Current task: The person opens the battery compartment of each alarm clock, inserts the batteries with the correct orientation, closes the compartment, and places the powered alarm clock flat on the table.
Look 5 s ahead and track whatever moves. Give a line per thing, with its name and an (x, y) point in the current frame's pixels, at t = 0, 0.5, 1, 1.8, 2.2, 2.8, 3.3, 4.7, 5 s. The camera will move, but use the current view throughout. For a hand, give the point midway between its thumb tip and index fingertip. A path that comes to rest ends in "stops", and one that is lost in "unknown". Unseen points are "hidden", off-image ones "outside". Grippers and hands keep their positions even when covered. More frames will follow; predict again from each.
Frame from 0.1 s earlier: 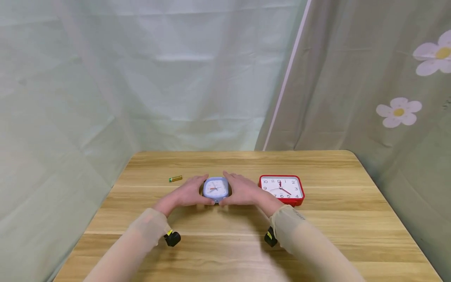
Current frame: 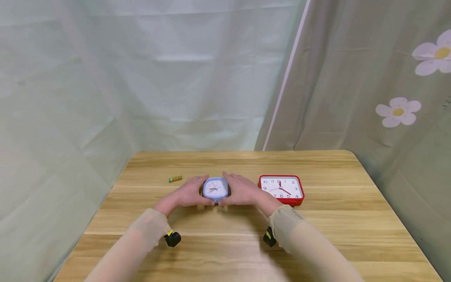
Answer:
right hand: (213, 187) (212, 187) (212, 187) (212, 190) (214, 188) (217, 185) (216, 185) (220, 180) (217, 183)

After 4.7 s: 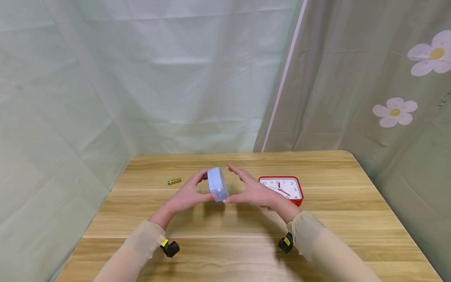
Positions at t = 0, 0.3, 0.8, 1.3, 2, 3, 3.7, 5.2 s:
blue battery cover: hidden hidden hidden hidden hidden (219, 184) (220, 183) (217, 198)
right hand: (219, 182) (216, 185) (212, 187) (213, 188) (218, 178) (218, 176) (221, 173) (213, 191)

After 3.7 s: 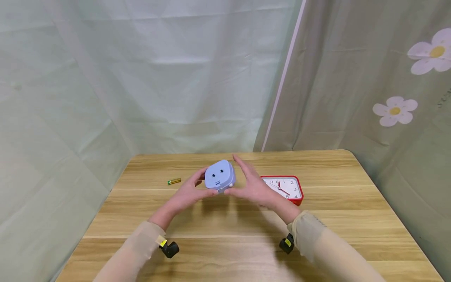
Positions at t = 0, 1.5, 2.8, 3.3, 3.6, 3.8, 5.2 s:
light blue alarm clock: (220, 176) (217, 191) (216, 193) (216, 193) (216, 193) (216, 193) (212, 192)
blue battery cover: (220, 183) (217, 197) (216, 199) (216, 199) (216, 199) (216, 199) (212, 199)
left hand: (207, 180) (205, 192) stops
right hand: (221, 173) (213, 191) (212, 193) (212, 193) (212, 193) (211, 193) (208, 200)

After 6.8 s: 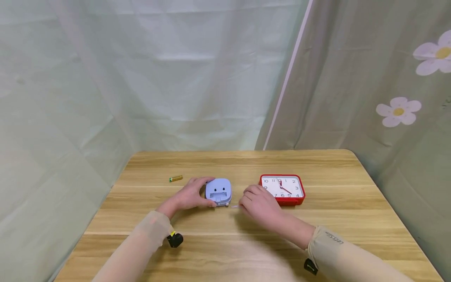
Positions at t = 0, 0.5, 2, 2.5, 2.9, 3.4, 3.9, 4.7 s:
blue battery cover: (237, 205) (244, 217) stops
right hand: (234, 205) (243, 214) (225, 195) (215, 192) stops

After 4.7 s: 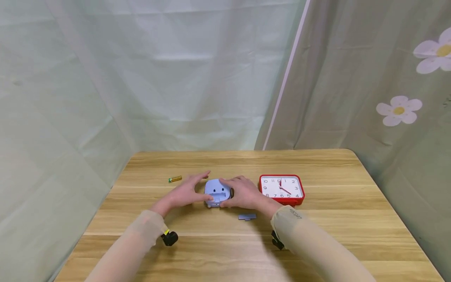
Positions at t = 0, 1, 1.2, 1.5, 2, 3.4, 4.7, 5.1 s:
gold and green battery: (175, 179) (175, 179) (175, 179) (177, 177) (177, 176) (189, 168) (198, 176) (201, 175)
left hand: (203, 184) (167, 174) (168, 176) (170, 178) (172, 179) (185, 169) (191, 169) (191, 173)

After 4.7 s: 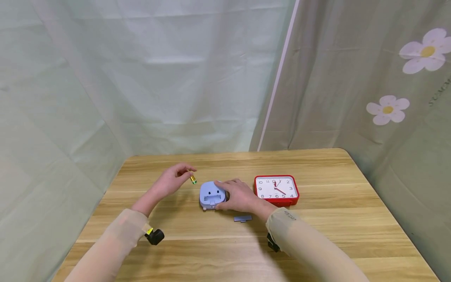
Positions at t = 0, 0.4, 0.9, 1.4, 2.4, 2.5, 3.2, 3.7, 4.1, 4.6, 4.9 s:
gold and green battery: (192, 179) (195, 178) (193, 178) (199, 179) (210, 187) (211, 188) (215, 194) (215, 196) (216, 197) hidden hidden
left hand: (186, 172) (186, 176) (186, 180) (193, 176) (206, 187) (207, 188) (211, 196) (211, 198) (209, 199) stops

